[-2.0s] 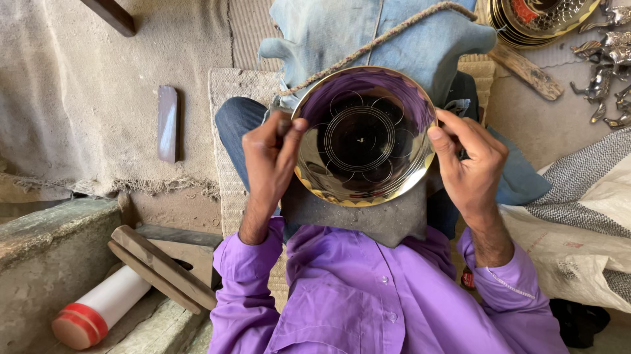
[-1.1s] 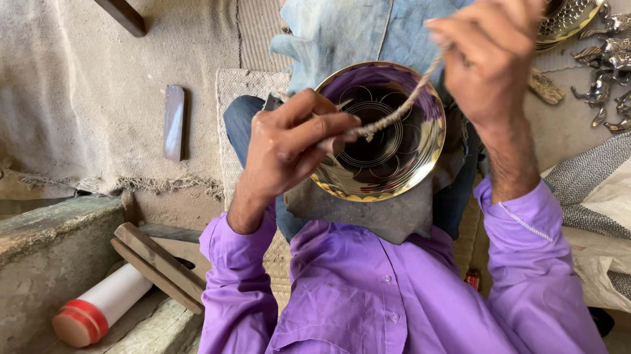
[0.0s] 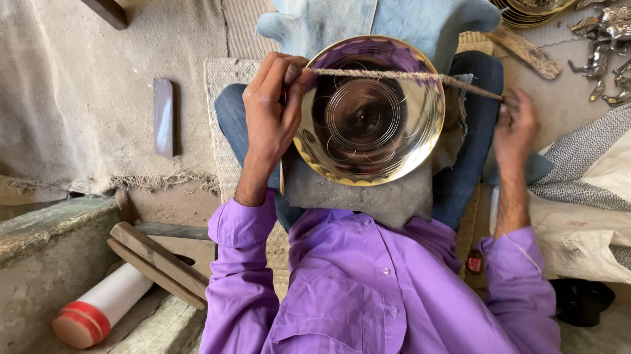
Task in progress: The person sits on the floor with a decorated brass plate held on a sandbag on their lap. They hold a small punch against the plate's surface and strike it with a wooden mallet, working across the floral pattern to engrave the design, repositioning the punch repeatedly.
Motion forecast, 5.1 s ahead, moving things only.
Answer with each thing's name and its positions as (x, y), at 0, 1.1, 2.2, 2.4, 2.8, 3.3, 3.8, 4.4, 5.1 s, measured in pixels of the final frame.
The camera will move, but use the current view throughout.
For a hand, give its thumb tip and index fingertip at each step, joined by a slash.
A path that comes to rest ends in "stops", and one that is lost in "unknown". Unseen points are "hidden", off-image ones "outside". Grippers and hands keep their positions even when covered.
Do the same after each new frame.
braided rope: (396, 76) (382, 57) stops
small metal punch with red band: (292, 75) (361, 117) (382, 110) (386, 113) (406, 119) (418, 129) (420, 130) (419, 137) (392, 114)
dark wooden mallet: hidden hidden (545, 143) (541, 177) (535, 160) (541, 166) (548, 178) (527, 146) (457, 119)
left hand: (306, 70)/(303, 63) (364, 128)/(359, 114) (386, 130)/(385, 93) (391, 135)/(390, 93) (398, 140)/(420, 95) (405, 148)/(434, 108) (407, 147)/(438, 111) (402, 149)/(435, 118) (382, 134)/(398, 90)
right hand: (502, 101)/(512, 73) (456, 160)/(474, 135) (507, 172)/(539, 135) (506, 190)/(547, 136) (493, 193)/(525, 144) (486, 185)/(526, 144) (498, 181)/(526, 164) (485, 176)/(513, 149) (482, 154)/(485, 100)

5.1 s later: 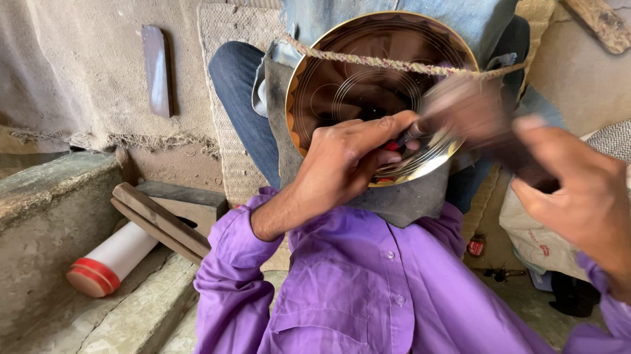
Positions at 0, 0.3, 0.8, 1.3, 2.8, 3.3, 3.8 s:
small metal punch with red band: (405, 137) (391, 131) (326, 139) (317, 145) (360, 124) (368, 118) (416, 151)
dark wooden mallet: (488, 133) (488, 109) (461, 99) (414, 100) (448, 87) (502, 104) (575, 147)
left hand: (390, 155)/(416, 110) (382, 152)/(393, 109) (347, 144)/(322, 121) (344, 145)/(308, 135) (370, 142)/(358, 107) (377, 142)/(373, 95) (398, 169)/(436, 131)
right hand: (511, 179)/(530, 118) (524, 156)/(534, 87) (517, 140)/(494, 72) (502, 115)/(431, 78) (532, 127)/(478, 64) (531, 178)/(537, 118) (509, 201)/(547, 179)

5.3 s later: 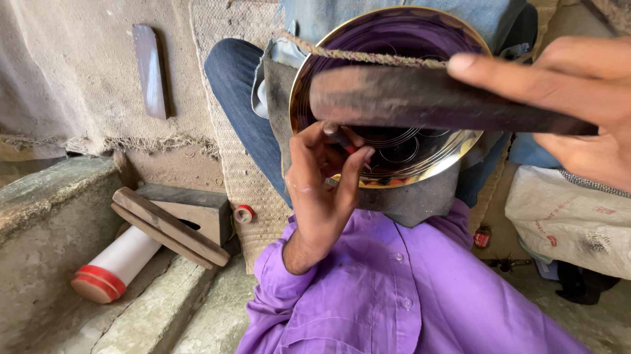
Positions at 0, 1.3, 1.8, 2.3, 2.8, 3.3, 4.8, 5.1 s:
small metal punch with red band: (341, 139) (407, 130) (445, 155) (446, 164) (446, 166) (403, 132) (392, 128) (408, 146)
dark wooden mallet: (444, 100) (518, 85) (513, 156) (540, 172) (537, 179) (500, 108) (491, 93) (494, 122)
left hand: (366, 148)/(335, 126) (407, 153)/(408, 111) (429, 178)/(466, 132) (424, 181)/(472, 149) (415, 180)/(473, 149) (395, 151)/(408, 118) (396, 149)/(393, 112) (407, 157)/(426, 120)
right hand: (524, 110)/(464, 67) (574, 148)/(536, 94) (528, 193)/(561, 141) (509, 200)/(579, 178) (511, 197)/(551, 178) (542, 162)/(549, 99) (571, 134)/(528, 69) (552, 168)/(539, 100)

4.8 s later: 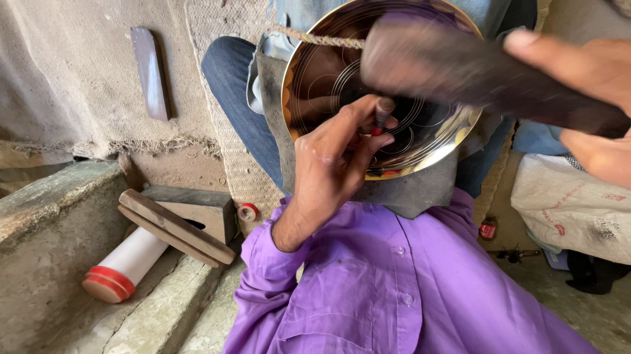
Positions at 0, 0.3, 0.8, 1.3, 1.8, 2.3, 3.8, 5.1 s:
decorated brass plate: (399, 106) (399, 106) (399, 106) (382, 99) (370, 127) (386, 96) stops
braided rope: (337, 41) (337, 41) (337, 41) (337, 41) (382, 27) (385, 74) (397, 68) (397, 68)
small metal punch with red band: (382, 116) (397, 133) (359, 84) (328, 121) (278, 49) (271, 61) (396, 113) (348, 126)
dark wooden mallet: (483, 77) (487, 107) (541, 96) (557, 71) (534, 71) (547, 70) (625, 124) (457, 83)
left hand: (386, 137)/(381, 99) (398, 145)/(413, 105) (370, 99)/(366, 72) (350, 127)/(326, 110) (283, 62)/(275, 35) (279, 69)/(267, 52) (392, 132)/(395, 94) (362, 131)/(339, 111)
right hand: (566, 115)/(518, 50) (548, 151)/(531, 82) (466, 158)/(562, 105) (476, 120)/(558, 67) (476, 95)/(518, 25) (484, 101)/(551, 37) (562, 142)/(581, 141) (558, 97)/(498, 58)

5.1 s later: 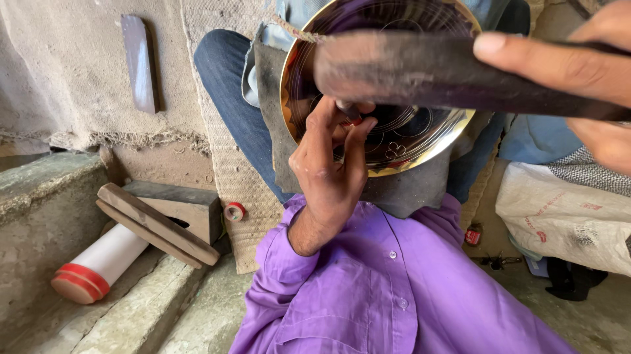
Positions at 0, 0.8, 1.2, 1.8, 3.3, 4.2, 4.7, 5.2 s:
small metal punch with red band: (350, 112) (362, 101) (400, 104) (417, 116) (434, 137) (335, 111) (347, 109) (358, 108)
dark wooden mallet: (458, 77) (502, 49) (622, 120) (507, 116) (537, 158) (431, 70) (452, 62) (454, 66)
left hand: (364, 118)/(342, 95) (373, 114)/(357, 88) (394, 123)/(401, 83) (403, 134)/(435, 93) (406, 151)/(464, 119) (354, 118)/(326, 96) (371, 113)/(338, 99) (379, 114)/(351, 95)
right hand: (556, 94)/(501, 50) (536, 97)/(532, 37) (576, 120)/(584, 135) (525, 162)/(548, 106) (505, 174)/(582, 153) (531, 88)/(468, 48) (548, 81)/(493, 41) (545, 116)/(491, 52)

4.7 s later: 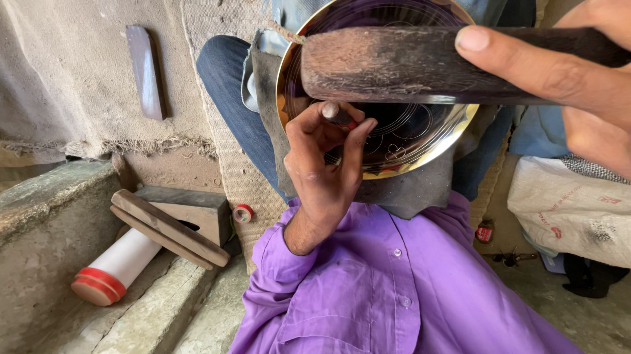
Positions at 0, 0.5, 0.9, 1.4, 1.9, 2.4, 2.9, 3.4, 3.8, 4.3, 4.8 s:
small metal punch with red band: (340, 117) (351, 116) (398, 110) (435, 144) (409, 108) (411, 121) (360, 107) (346, 109) (351, 110) (374, 118) (431, 136)
dark wooden mallet: (444, 66) (448, 69) (513, 86) (504, 156) (517, 143) (498, 120) (482, 63) (468, 62) (510, 49) (478, 91) (564, 133)
left hand: (365, 120)/(330, 108) (372, 121)/(343, 103) (397, 126)/(401, 93) (417, 157)/(470, 123) (399, 133)/(414, 87) (393, 133)/(423, 97) (367, 121)/(361, 93) (366, 122)/(336, 95) (371, 122)/(344, 97) (383, 126)/(373, 89) (409, 152)/(449, 113)
right hand: (545, 82)/(483, 45) (544, 117)/(483, 55) (579, 121)/(566, 59) (517, 181)/(574, 147) (509, 173)/(559, 142) (537, 154)/(543, 134) (552, 116)/(516, 53) (562, 88)/(507, 46) (572, 101)/(519, 46) (567, 122)/(540, 43) (521, 181)/(561, 138)

